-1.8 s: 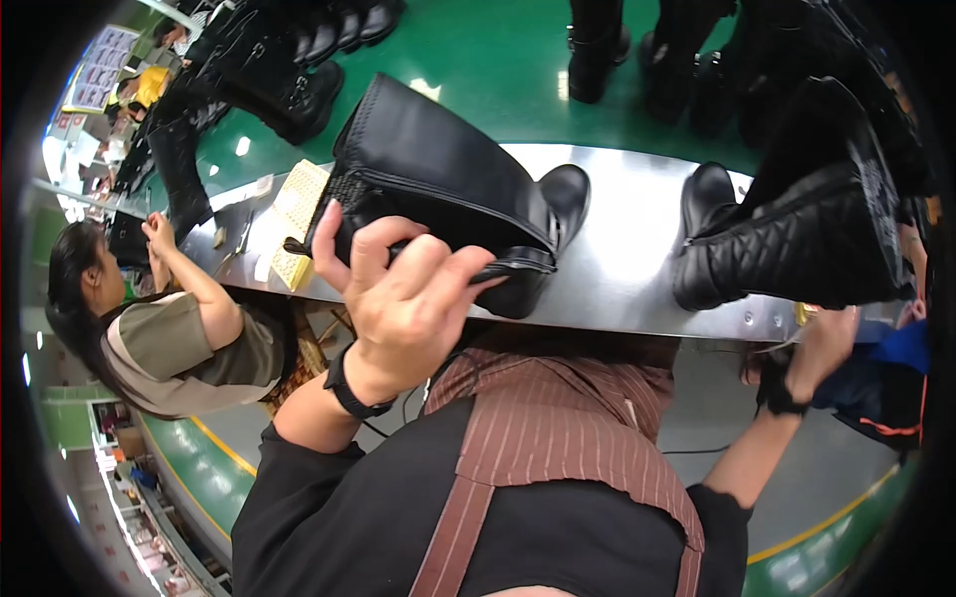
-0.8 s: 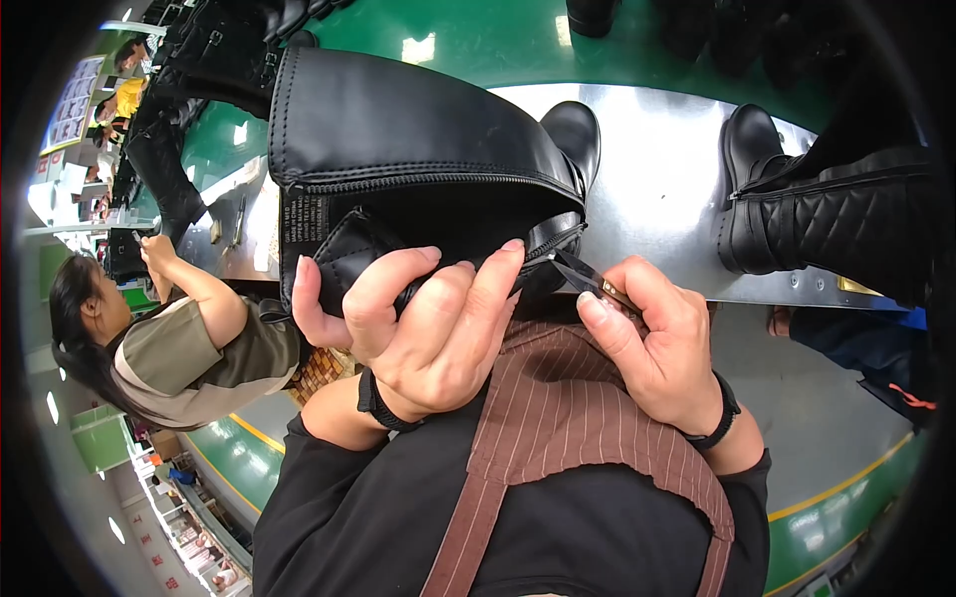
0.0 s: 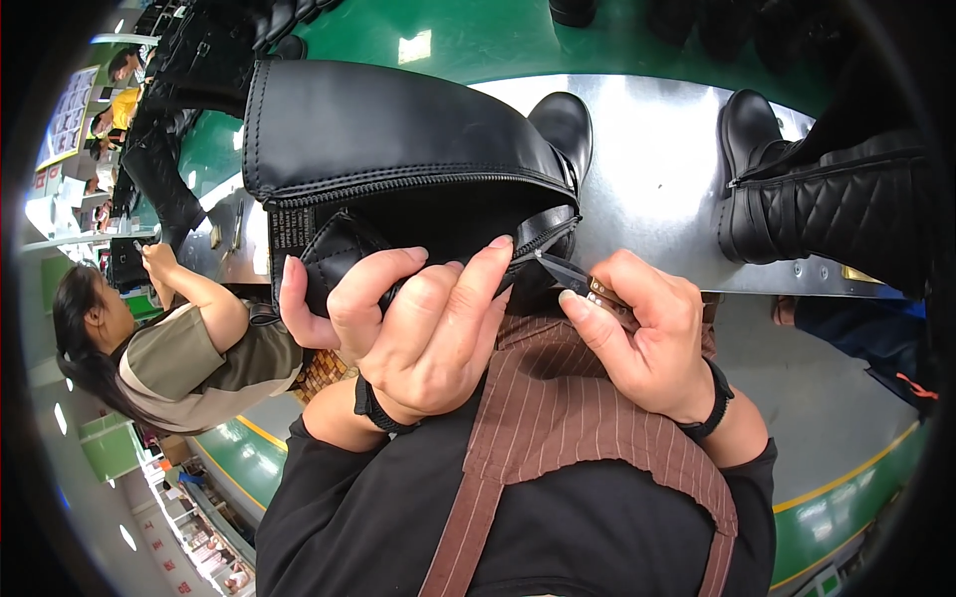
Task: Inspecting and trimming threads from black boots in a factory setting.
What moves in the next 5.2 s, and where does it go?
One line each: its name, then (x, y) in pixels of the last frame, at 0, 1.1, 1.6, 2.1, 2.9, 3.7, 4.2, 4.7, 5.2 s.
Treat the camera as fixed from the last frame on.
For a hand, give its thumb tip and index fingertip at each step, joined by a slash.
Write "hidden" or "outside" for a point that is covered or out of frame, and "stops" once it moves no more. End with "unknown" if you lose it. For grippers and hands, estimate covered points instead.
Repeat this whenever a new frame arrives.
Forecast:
black quilted zip boot: (418, 182) (417, 188) (426, 183) (425, 180) (429, 175) (418, 189) (427, 199) (402, 186) (393, 192)
thread snips: (583, 284) (576, 282) (606, 271) (579, 272) (580, 267) (664, 290) hidden hidden hidden
left hand: (490, 285)/(489, 250) (480, 279)/(497, 249) (476, 254)/(483, 209) (487, 258)/(496, 234) (491, 268)/(506, 241) (463, 303)/(506, 321) (378, 318)/(389, 321) (410, 314)/(370, 282) (483, 277)/(462, 244)
right hand: (567, 310)/(596, 309) (565, 308)/(592, 300) (590, 302)/(609, 293) (566, 295)/(586, 293) (564, 287)/(588, 272) (657, 302)/(650, 229) (903, 292)/(917, 255) (895, 213)/(894, 215) (886, 216)/(890, 221)

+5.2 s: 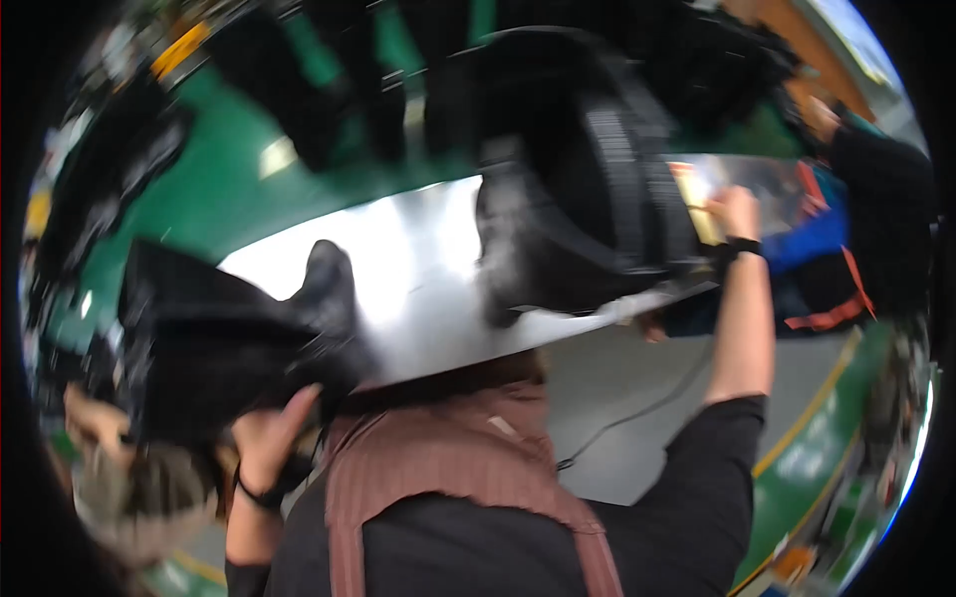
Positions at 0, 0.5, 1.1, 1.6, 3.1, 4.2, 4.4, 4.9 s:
black quilted zip boot: (232, 340) (194, 366) (182, 420) (164, 451) (162, 332) (81, 294) (103, 137) (191, 67)
black quilted zip boot: (575, 194) (575, 194) (575, 194) (575, 194) (530, 201) (113, 260) (136, 110) (213, 44)
left hand: (307, 394)/(287, 372) (193, 361)/(240, 323) (252, 404)/(285, 377) (264, 420)/(277, 385) (257, 361)/(215, 332) (121, 270)/(132, 270) (133, 110)/(135, 123) (225, 68)/(209, 78)
right hand: (709, 204)/(717, 205) (713, 196)/(717, 192) (718, 179)/(719, 169) (397, 452)/(358, 447) (483, 291)/(509, 264) (448, 331)/(445, 315) (450, 329)/(449, 322) (462, 349)/(458, 338)

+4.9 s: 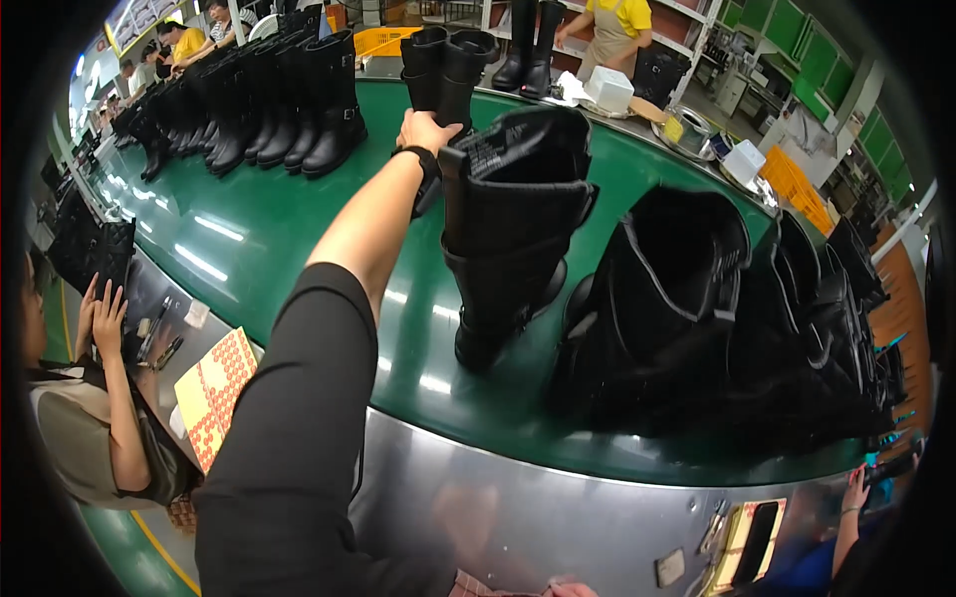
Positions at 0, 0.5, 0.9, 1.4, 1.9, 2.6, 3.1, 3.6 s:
black quilted zip boot: (424, 93) (376, 130) stops
black quilted zip boot: (460, 87) (435, 129) stops
black quilted zip boot: hidden hidden hidden (395, 414) (343, 544) outside outside outside
black quilted zip boot: (511, 246) (511, 246) (558, 219) (501, 496) outside (722, 536) outside outside
left hand: (458, 127)/(432, 119) (394, 262)/(405, 250) (612, 341)/(563, 271) (435, 521)/(404, 496) outside/(427, 593) unknown
right hand: (554, 593)/(560, 590) (549, 577)/(553, 574) (551, 576)/(555, 576) (637, 577)/(635, 558) outside/(587, 590) (667, 583)/(686, 559) outside outside/(482, 590)

